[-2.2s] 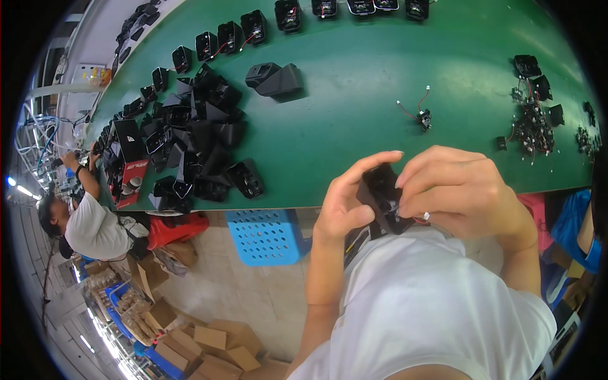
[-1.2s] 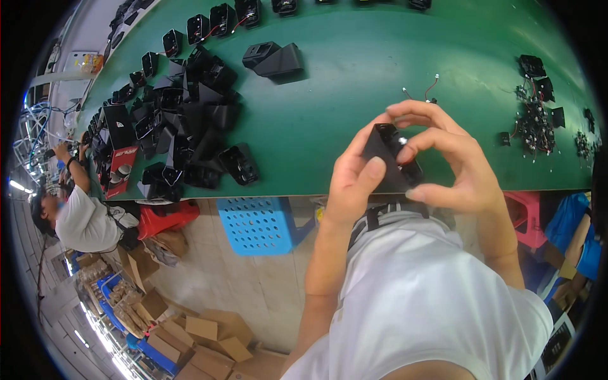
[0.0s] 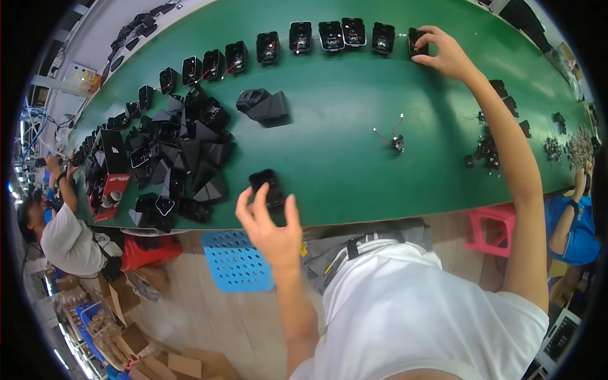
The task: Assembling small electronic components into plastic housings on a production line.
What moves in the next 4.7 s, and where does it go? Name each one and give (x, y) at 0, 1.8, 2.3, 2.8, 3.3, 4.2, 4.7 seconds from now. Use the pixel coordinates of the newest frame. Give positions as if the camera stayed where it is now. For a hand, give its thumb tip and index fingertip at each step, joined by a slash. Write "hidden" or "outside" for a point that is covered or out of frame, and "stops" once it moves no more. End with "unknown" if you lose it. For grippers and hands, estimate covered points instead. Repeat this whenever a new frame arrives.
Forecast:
black plastic housing: (418, 44) (379, 43) stops
black plastic housing: (267, 189) (349, 171) (349, 171) (356, 175) (353, 189) (378, 202) (426, 49)
small wired circuit board: (397, 145) (379, 185) (371, 215) (365, 185) (364, 198) hidden hidden
left hand: (288, 200)/(264, 186) (370, 202)/(345, 166) (370, 226)/(368, 215) (361, 200)/(350, 150) (378, 215)/(351, 156) (402, 223)/(375, 181) (283, 128)/(250, 100)
right hand: (416, 57)/(420, 45) (383, 187)/(385, 181) (379, 216)/(380, 209) (372, 185)/(379, 180) (376, 197)/(381, 192) (405, 204)/(369, 201) (431, 70)/(433, 56)

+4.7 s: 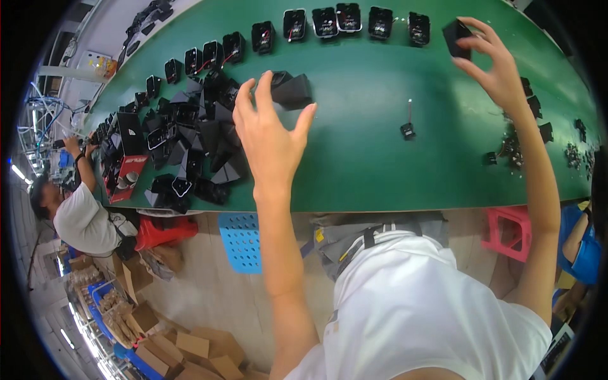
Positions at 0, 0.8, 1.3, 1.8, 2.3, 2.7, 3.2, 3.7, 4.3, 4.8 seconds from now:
black plastic housing: (457, 40) (421, 28) stops
black plastic housing: (293, 91) (316, 143) (306, 153) (373, 162) (379, 166) (388, 175) (374, 168) (398, 184) (444, 76) (436, 31)
black plastic housing: (278, 80) (278, 80) (278, 80) (278, 80) (278, 80) (278, 80) (278, 80) (278, 80) (278, 80) (309, 132)
small wired circuit board: (408, 130) (408, 130) (414, 131) (403, 165) (399, 168) (397, 162) (379, 177) hidden hidden hidden
left hand: (307, 109)/(274, 80) (334, 141)/(303, 125) (323, 161)/(288, 131) (335, 162)/(372, 142) (365, 186)/(369, 151) (406, 219)/(373, 169) (335, 169)/(361, 151) (397, 144)/(402, 163) (343, 134)/(326, 126) (323, 142)/(299, 111)
right hand: (461, 62)/(463, 48) (431, 117)/(439, 101) (420, 139)/(421, 129) (412, 170)/(412, 162) (408, 172)/(413, 167) (403, 169)/(409, 166) (408, 194)/(405, 157) (408, 210)/(413, 180) (462, 100)/(457, 79) (432, 49)/(437, 39)

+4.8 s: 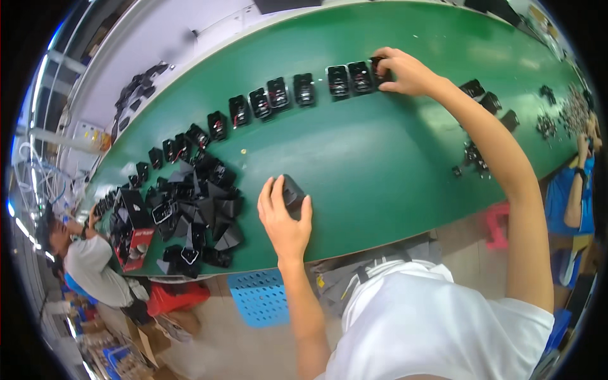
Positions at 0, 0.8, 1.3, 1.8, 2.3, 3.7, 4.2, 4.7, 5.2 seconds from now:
black plastic housing: (381, 71) (346, 87) stops
black plastic housing: (292, 195) (344, 205) (369, 212) (373, 214) (374, 217) (363, 220) (376, 208) (381, 206) (373, 216)
small wired circuit board: hidden (427, 179) (405, 203) (390, 216) (388, 208) (371, 223) hidden hidden hidden
left hand: (306, 200)/(280, 178) (336, 222)/(325, 182) (363, 231)/(354, 185) (367, 234)/(360, 184) (368, 236)/(367, 186) (326, 204)/(358, 174) (363, 196)/(364, 190) (370, 196)/(355, 207) (384, 233)/(356, 196)
right hand: (384, 86)/(387, 76) (431, 187)/(430, 179) (404, 212)/(409, 200) (397, 217)/(397, 209) (397, 207)/(395, 201) (388, 234)/(381, 214) (390, 238)/(386, 209) (406, 209)/(379, 208) (403, 209)/(376, 214)

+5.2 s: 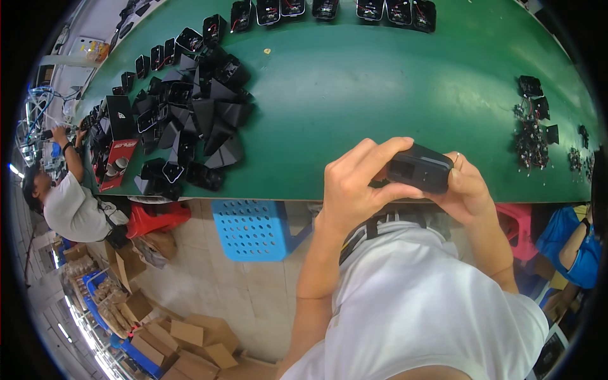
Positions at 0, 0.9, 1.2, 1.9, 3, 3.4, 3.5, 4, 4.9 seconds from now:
black plastic housing: (419, 169) (470, 26) (448, 22) (419, 18) stops
black plastic housing: (225, 152) (225, 152) (225, 152) (352, 134) (394, 129) (410, 144) (412, 145) (421, 150) (443, 168)
bunch of wired circuit boards: (531, 143) (531, 143) (531, 143) (538, 144) (477, 120) stops
small wired circuit board: hidden hidden hidden hidden (479, 191) (472, 168) (476, 163) (488, 148) (429, 197)
left hand: (419, 192)/(402, 138) (267, 154)/(220, 142) (271, 158)/(231, 147) (343, 147)/(333, 146) (379, 156)/(373, 125) (397, 173)/(379, 133) (402, 173)/(386, 133) (423, 190)/(390, 133) (427, 243)/(429, 149)
right hand: (456, 174)/(416, 166) (470, 35)/(469, 24) (454, 37)/(453, 26) (524, 150)/(538, 135) (477, 197)/(486, 180) (472, 178)/(480, 168) (477, 172)/(485, 165) (485, 156)/(495, 147) (431, 200)/(438, 191)

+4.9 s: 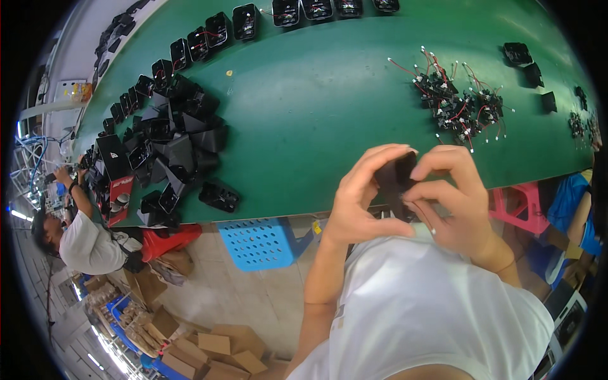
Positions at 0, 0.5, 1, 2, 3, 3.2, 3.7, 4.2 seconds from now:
black plastic housing: (397, 182) (406, 179) (424, 152) outside stops
black plastic housing: (219, 197) (219, 197) (219, 197) (219, 197) (219, 197) (219, 197) (223, 201) (333, 217)
small wired circuit board: (454, 169) (454, 169) (454, 169) (454, 169) (420, 174) (410, 173) (413, 163) (355, 227)
left hand: (409, 248)/(401, 148) (444, 226)/(406, 131) (430, 224)/(369, 151) outside (474, 346)/(497, 315) (448, 326)/(463, 305) (248, 190)/(197, 192) (383, 218)/(316, 168)
right hand: (412, 200)/(415, 193) (420, 219)/(417, 189) (458, 187)/(447, 159) (475, 29)/(465, 4) (416, 184)/(424, 163) (414, 179)/(419, 162) (422, 171)/(420, 166) (365, 228)/(362, 222)

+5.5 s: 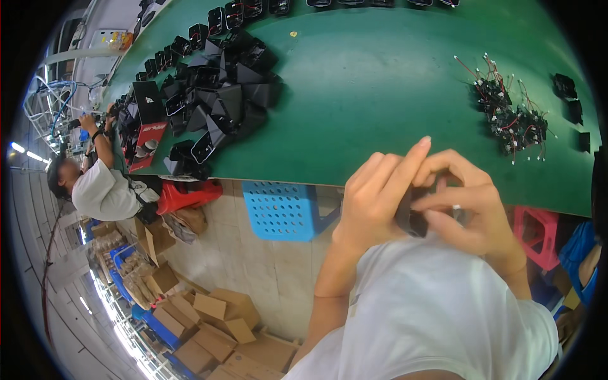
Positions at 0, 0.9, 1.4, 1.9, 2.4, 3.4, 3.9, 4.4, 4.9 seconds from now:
black plastic housing: (411, 209) (422, 206) outside outside stops
black plastic housing: hidden hidden (249, 119) (247, 121) (280, 144) (392, 120) (396, 126) (403, 142) (406, 146)
small wired circuit board: hidden hidden hidden hidden hidden (527, 98) (516, 85) (531, 73) (545, 74)
left hand: (442, 216)/(423, 135) (411, 185)/(392, 129) (268, 130)/(247, 131) (259, 129)/(229, 135) (293, 139)/(284, 150) (407, 146)/(389, 125) (408, 145)/(394, 115) (417, 155)/(398, 113) (421, 164)/(395, 108)
right hand: (428, 221)/(423, 204) (464, 217)/(456, 187) (478, 15)/(480, 6) (494, 27)/(492, 12) (523, 96)/(529, 95) (533, 85)/(530, 72) (516, 88)/(525, 82) (530, 81)/(530, 66) (541, 75)/(541, 69)

